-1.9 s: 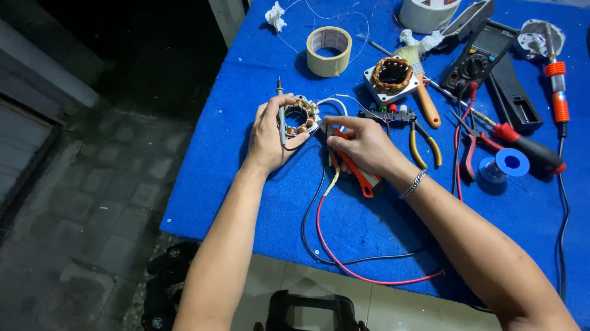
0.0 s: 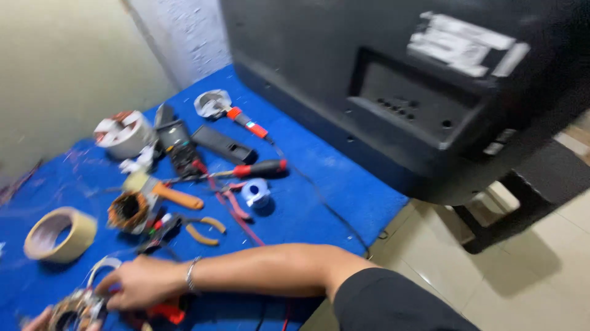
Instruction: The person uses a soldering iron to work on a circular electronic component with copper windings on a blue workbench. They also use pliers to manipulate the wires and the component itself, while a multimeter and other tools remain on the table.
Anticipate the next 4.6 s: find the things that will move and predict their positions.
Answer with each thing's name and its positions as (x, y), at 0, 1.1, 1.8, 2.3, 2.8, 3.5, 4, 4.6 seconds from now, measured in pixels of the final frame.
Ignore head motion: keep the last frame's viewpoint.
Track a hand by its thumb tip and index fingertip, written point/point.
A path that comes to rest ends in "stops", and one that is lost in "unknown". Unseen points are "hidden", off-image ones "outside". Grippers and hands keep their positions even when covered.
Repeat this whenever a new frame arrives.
orange utility knife: (159, 311) (146, 319) (142, 325) (163, 277) (195, 224) (188, 230) stops
thin stator with small copper coils and leads: (74, 314) outside stops
thick square stator with copper windings: (131, 211) (131, 211) (131, 211) (131, 211) (131, 211) (98, 221) (104, 266) (98, 276)
left hand: (104, 307)/(57, 291) outside outside outside outside (132, 211)/(76, 205) (39, 272)/(93, 249) (47, 282)/(88, 257)
right hand: (113, 305)/(102, 298) (99, 317)/(80, 305) (91, 321)/(75, 305) (121, 284)/(118, 256) (175, 223)/(174, 198) (171, 227)/(167, 202) (170, 234)/(165, 207) (167, 237)/(162, 211)

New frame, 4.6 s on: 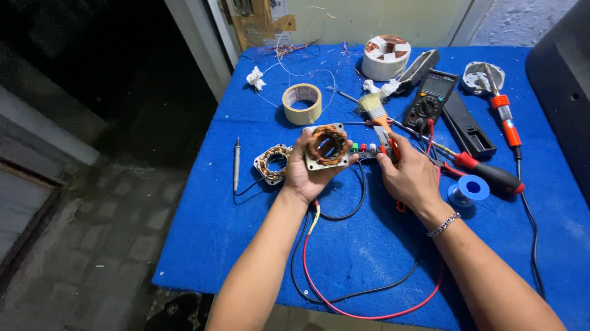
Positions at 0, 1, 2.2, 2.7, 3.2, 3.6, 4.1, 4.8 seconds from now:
orange utility knife: (393, 165) (382, 175) (370, 178) (377, 185) (373, 194) (367, 203) (364, 209) (384, 180)
thick square stator with copper windings: (326, 147) (325, 147) (324, 147) (325, 148) (325, 149) (325, 149) (326, 149) (338, 155)
left hand: (305, 127)/(329, 129) (302, 123)/(331, 128) (306, 122)/(319, 131) (314, 127)/(316, 136) (316, 128)/(316, 137) (317, 128)/(316, 136) (316, 127)/(315, 137) (356, 140)/(331, 132)
right hand: (380, 157)/(388, 135) (369, 164)/(368, 136) (353, 173)/(353, 146) (365, 168)/(367, 141) (361, 171)/(359, 147) (354, 178)/(352, 153) (349, 185)/(349, 160) (378, 157)/(379, 136)

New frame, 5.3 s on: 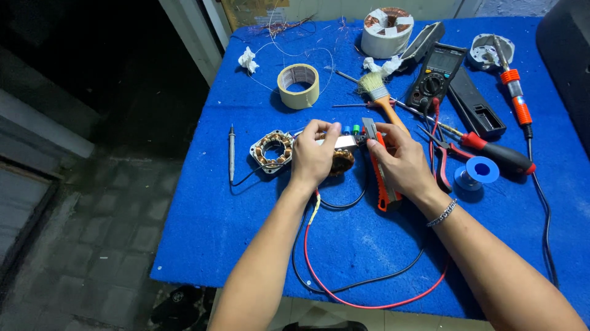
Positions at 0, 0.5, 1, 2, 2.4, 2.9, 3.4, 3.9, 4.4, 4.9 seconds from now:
orange utility knife: (380, 167) (379, 163) (386, 155) (371, 156) (372, 158) (374, 157) (378, 166) (376, 167) (382, 173) (377, 162)
left hand: (341, 127)/(335, 133) (325, 118)/(330, 121) (335, 117)/(334, 125) (316, 116)/(325, 128) (312, 114)/(324, 127) (338, 122)/(329, 130) (328, 120)/(329, 132) (329, 121)/(335, 132) (328, 124)/(331, 132) (330, 122)/(326, 133)
right hand: (374, 142)/(374, 126) (371, 143)/(371, 116) (377, 139)/(378, 109) (367, 148)/(357, 132) (368, 150)/(359, 132) (369, 151)/(362, 129) (365, 155)/(354, 135) (362, 151)/(349, 136) (362, 158)/(351, 146) (363, 159)/(349, 132)

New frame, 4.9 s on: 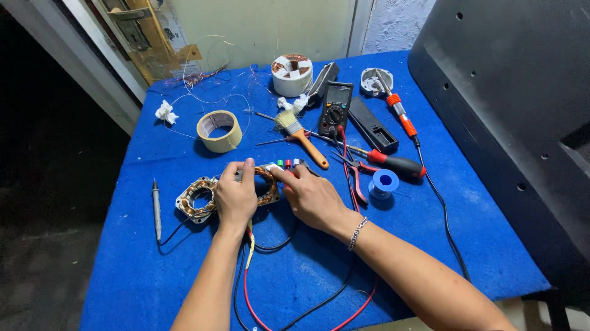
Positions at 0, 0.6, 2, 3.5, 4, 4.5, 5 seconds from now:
orange utility knife: (300, 189) (303, 197) (303, 203) (315, 191) (313, 182) (312, 189) (315, 199)
left hand: (251, 161)/(252, 171) (251, 163)/(253, 174) (247, 161)/(251, 177) (272, 169)/(248, 166) (278, 188)/(244, 150) (277, 190)/(257, 154) (279, 191)/(255, 152)
right hand: (288, 189)/(269, 167) (293, 195)/(277, 178) (291, 198)/(274, 179) (297, 174)/(287, 158) (301, 164)/(298, 148) (295, 179)/(288, 163) (296, 187)/(292, 169)

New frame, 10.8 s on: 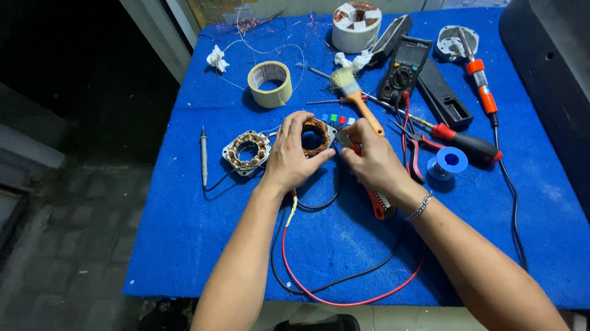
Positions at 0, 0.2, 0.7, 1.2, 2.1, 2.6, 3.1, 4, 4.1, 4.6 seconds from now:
left hand: (333, 152)/(313, 116) (337, 148)/(313, 117) (318, 133)/(314, 117) (317, 132)/(313, 117) (312, 139)/(313, 119) (306, 144)/(314, 117) (307, 144)/(315, 118) (307, 143)/(315, 116) stops
right hand: (344, 154)/(344, 132) (343, 155)/(342, 137) (341, 159)/(340, 139) (340, 157)/(339, 141) (341, 146)/(339, 143) (343, 147)/(342, 143) (341, 147)/(340, 145) (344, 140)/(343, 137) stops

